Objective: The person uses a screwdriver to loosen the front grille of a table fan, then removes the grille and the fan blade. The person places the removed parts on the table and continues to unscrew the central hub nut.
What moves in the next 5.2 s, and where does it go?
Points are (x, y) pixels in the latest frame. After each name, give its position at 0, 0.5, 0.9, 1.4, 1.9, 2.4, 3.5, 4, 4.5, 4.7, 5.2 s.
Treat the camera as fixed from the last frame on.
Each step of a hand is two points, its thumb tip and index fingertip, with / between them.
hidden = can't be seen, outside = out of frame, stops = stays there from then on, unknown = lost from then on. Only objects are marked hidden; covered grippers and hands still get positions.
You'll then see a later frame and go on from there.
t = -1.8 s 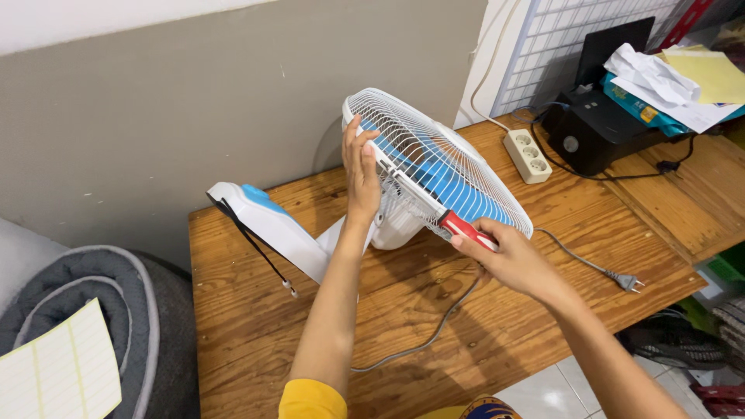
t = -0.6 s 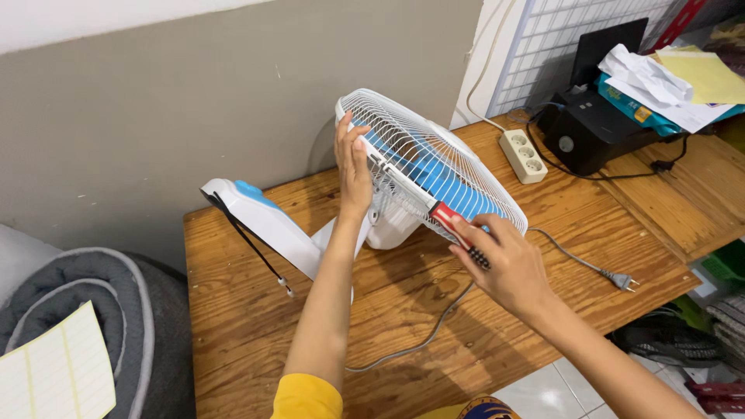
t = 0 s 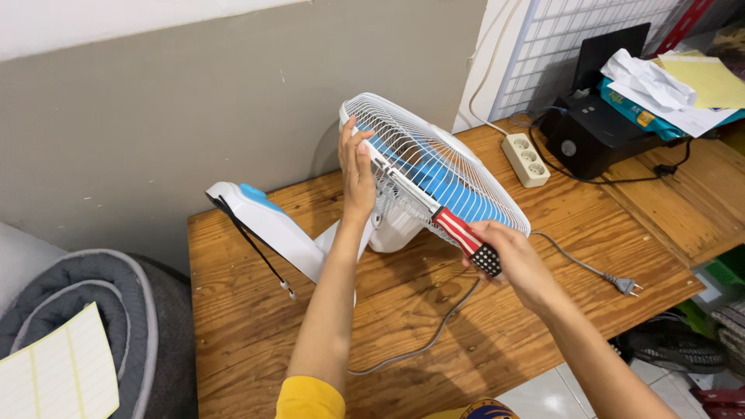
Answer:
right hand: (478, 226)/(460, 229) (485, 233)/(466, 231) (460, 248)/(461, 227) (461, 232)/(463, 226) (498, 233)/(457, 225) (451, 255)/(468, 230) (490, 232)/(456, 244) (456, 258)/(468, 236) (484, 234)/(469, 228) (493, 239)/(472, 229) (496, 228)/(469, 230)

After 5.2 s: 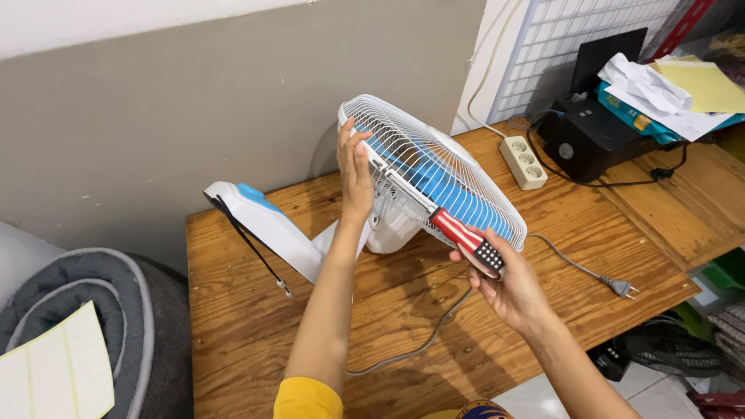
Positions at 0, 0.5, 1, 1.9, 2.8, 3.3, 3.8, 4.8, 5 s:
right hand: (493, 230)/(466, 232) (455, 259)/(458, 237) (489, 235)/(464, 228) (476, 251)/(479, 230) (490, 242)/(471, 225) (492, 240)/(461, 245) (461, 264)/(468, 235) (497, 244)/(482, 237) (490, 243)/(472, 246)

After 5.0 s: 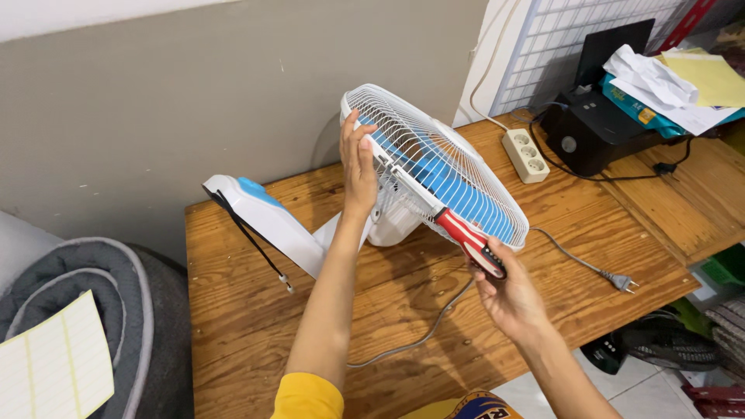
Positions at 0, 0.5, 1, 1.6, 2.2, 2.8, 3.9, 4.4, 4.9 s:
flag-patterned screwdriver: (453, 225) (456, 219) (450, 223) (451, 227) (455, 225) (447, 230) (455, 227) (482, 224) (493, 205)
left hand: (363, 141)/(376, 129) (361, 141)/(375, 128) (363, 140)/(376, 127) (364, 142)/(376, 130) (363, 141)/(376, 129) (365, 142)/(377, 131) (365, 140)/(377, 126) (362, 133)/(366, 111) (373, 163)/(360, 133)
right hand: (496, 237)/(477, 240) (504, 228)/(479, 228) (464, 258)/(470, 232) (492, 246)/(473, 227) (500, 234)/(470, 243) (457, 265)/(458, 235) (469, 260)/(462, 241) (482, 259)/(502, 233) (486, 243)/(517, 216)

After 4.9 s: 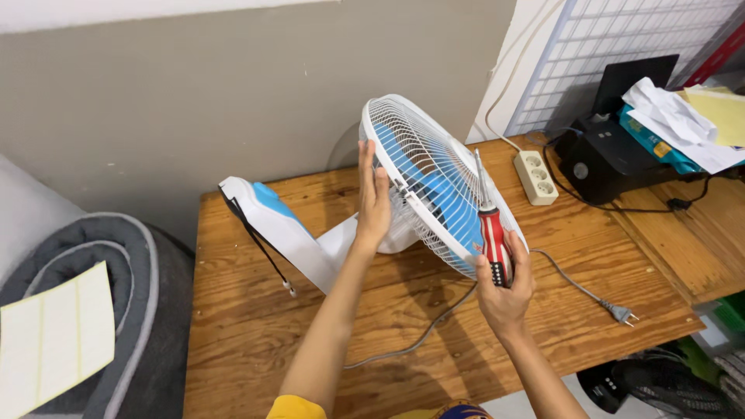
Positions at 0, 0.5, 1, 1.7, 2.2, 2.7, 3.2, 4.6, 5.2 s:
flag-patterned screwdriver: (490, 221) (489, 254) (487, 288) (494, 295) (564, 305) (550, 303) (554, 308) stops
white and blue table fan: (390, 211) (383, 226) (375, 242) (365, 251) (372, 241) stops
white plastic grille ring: (440, 189) (443, 196) (448, 209) (451, 219) (460, 210) (460, 210) (460, 210) (465, 216) (470, 220)
SANEX front wire grille: (459, 172) (472, 184) (477, 198) (481, 203) (488, 200) stops
left hand: (379, 170)/(371, 141) (382, 203)/(374, 168) (405, 237)/(377, 208) (415, 266)/(375, 242) (586, 351)/(588, 344) (522, 357)/(524, 348) (420, 317)/(390, 291) (453, 303)/(437, 297) (462, 305)/(442, 292)
right hand: (482, 258)/(514, 235) (485, 292)/(516, 266) (494, 326)/(512, 296) (503, 336)/(521, 307) (561, 321)/(576, 308) (546, 323)/(563, 307) (442, 326)/(476, 276) (450, 316)/(456, 300) (456, 313)/(461, 309)

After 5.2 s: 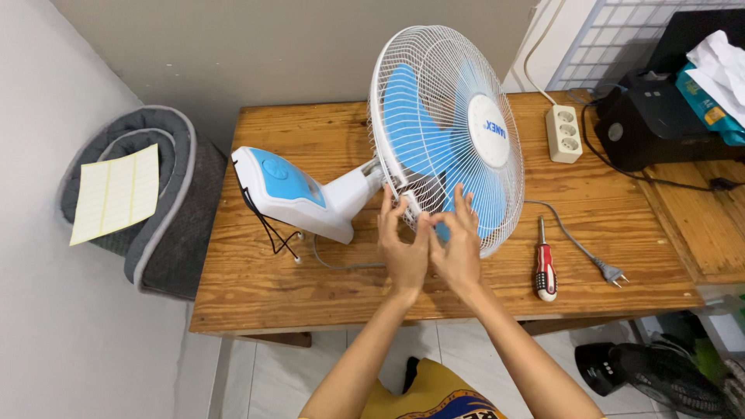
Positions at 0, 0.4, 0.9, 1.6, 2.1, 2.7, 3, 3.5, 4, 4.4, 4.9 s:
white plastic grille ring: (446, 142) (506, 162) (528, 164) (566, 181) (716, 172) outside outside outside outside outside outside
SANEX front wire grille: (477, 134) (479, 142) (474, 143) stops
left hand: (425, 216)/(411, 204) (442, 219)/(430, 193) (462, 233)/(461, 204) (505, 202)/(500, 170) (505, 245)/(508, 217) (598, 241)/(595, 219) (659, 234)/(646, 216) (667, 233)/(655, 220) (661, 224)/(644, 207) (666, 229)/(648, 208) (667, 231)/(649, 215)
right hand: (426, 229)/(431, 226) (459, 216)/(466, 215) (490, 220)/(497, 216) (556, 287)/(572, 282) (641, 310)/(643, 307) outside outside outside outside outside outside

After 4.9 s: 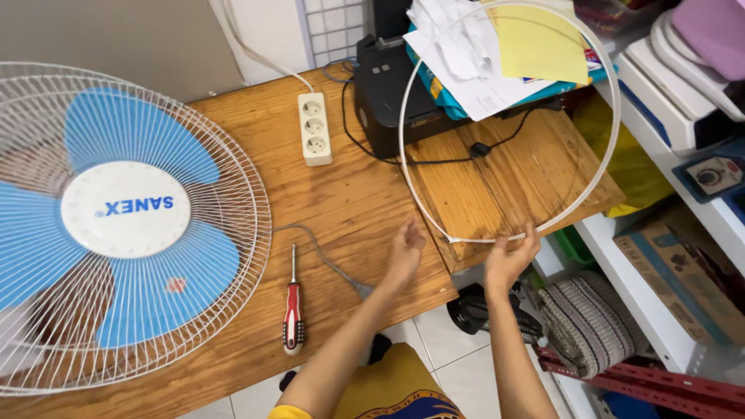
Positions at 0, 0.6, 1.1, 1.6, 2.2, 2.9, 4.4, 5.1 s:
white plastic grille ring: (510, 122) (253, 306) stops
SANEX front wire grille: (123, 212) (123, 212) (137, 201) (136, 199) (135, 193) (314, 147) (437, 141) (432, 137)
left hand: (423, 232)/(412, 213) (210, 285)/(210, 272) (66, 339)/outside (37, 362)/outside (31, 365)/outside (234, 253)/(172, 242) (352, 197)/(326, 183) (357, 209)/(331, 185)
right hand: (505, 234)/(532, 221) (308, 255)/(312, 240) (248, 259)/(274, 252) (274, 246)/(277, 244) (282, 246)/(287, 246) (416, 242)/(418, 236) (467, 235)/(497, 244) (446, 242)/(491, 243)

